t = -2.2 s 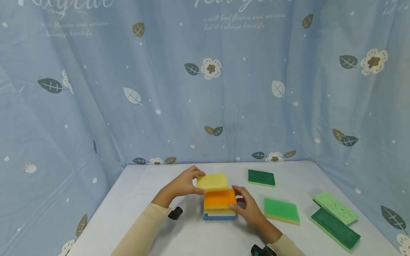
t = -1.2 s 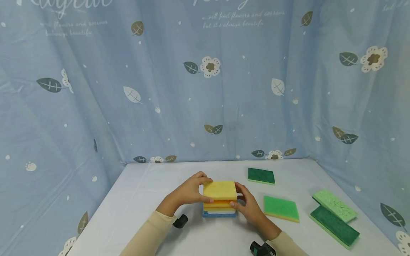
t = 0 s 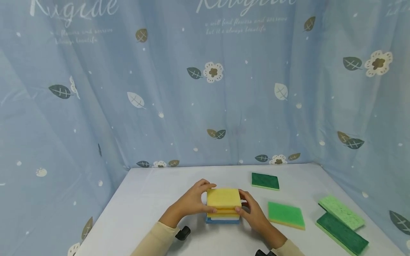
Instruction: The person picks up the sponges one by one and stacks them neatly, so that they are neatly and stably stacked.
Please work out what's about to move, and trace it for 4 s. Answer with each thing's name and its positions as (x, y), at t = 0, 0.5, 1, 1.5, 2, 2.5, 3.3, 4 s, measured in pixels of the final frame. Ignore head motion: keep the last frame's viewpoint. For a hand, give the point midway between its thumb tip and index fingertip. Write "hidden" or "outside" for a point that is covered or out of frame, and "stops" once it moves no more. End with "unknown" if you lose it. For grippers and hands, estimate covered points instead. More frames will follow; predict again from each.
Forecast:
yellow sponge: (224, 198) (222, 197) (220, 207) stops
green and yellow sponge: (286, 215) (286, 215) (286, 215) (286, 215) (285, 215) (285, 214) (268, 197) (256, 193)
left hand: (216, 201) (215, 199) (210, 195) stops
right hand: (235, 200) (235, 199) (238, 198) (261, 207) (286, 221) (287, 220) (270, 202) (257, 196)

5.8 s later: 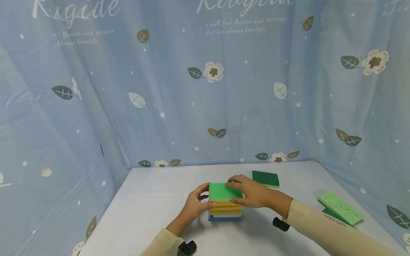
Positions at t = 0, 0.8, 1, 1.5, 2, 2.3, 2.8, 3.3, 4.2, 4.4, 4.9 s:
right hand: (226, 195) (228, 195) (231, 195) (248, 182) (251, 192) (255, 191) (259, 187) (263, 183) (263, 183) (263, 183) (260, 183)

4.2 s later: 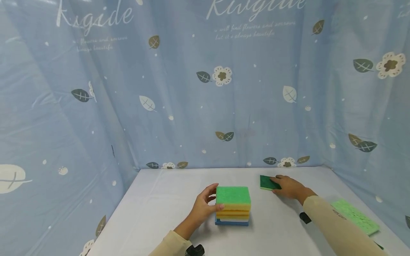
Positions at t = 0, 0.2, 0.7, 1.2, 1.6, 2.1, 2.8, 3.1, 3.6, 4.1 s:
dark green sponge: (272, 183) (272, 183) (268, 184) (267, 180) (265, 175) (261, 176) (250, 184) (242, 188) (233, 192) (233, 192)
right hand: (271, 188) (271, 188) (268, 188) (265, 184) (263, 178) (259, 179) (248, 186) (240, 190) (232, 195) (230, 195)

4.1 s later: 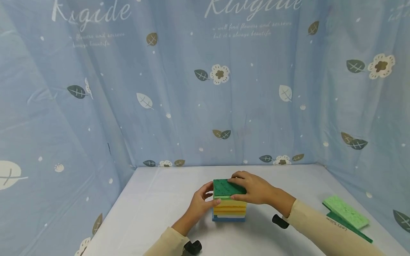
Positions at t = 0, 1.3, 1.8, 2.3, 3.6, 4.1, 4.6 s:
dark green sponge: (349, 227) (349, 227) (349, 227) (349, 227) (349, 227) (342, 232) hidden
right hand: (228, 192) (237, 189) (257, 191) (280, 193) (330, 217) (332, 222) unknown

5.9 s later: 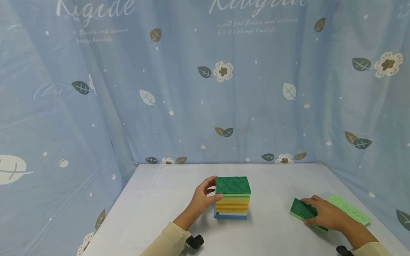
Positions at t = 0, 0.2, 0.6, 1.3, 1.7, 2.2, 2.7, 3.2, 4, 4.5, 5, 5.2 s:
dark green sponge: (309, 215) (310, 214) (305, 201) (290, 182) (278, 174) (262, 174) (246, 179) (235, 181) stops
right hand: (302, 214) (303, 213) (300, 203) (285, 184) (272, 176) (256, 177) (240, 181) (229, 184) (227, 186) (226, 186) (241, 185) (255, 186)

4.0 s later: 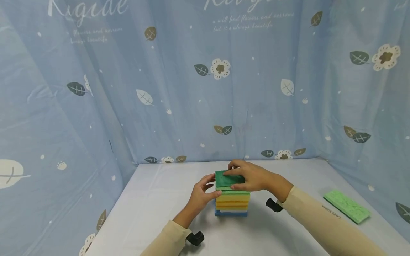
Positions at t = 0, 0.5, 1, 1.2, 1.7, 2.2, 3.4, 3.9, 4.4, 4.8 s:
light green sponge: (347, 206) (347, 206) (347, 206) (347, 206) (347, 206) (347, 206) hidden hidden (332, 199) (313, 190)
right hand: (226, 184) (226, 184) (240, 183) (254, 183) (280, 191) (299, 198) unknown

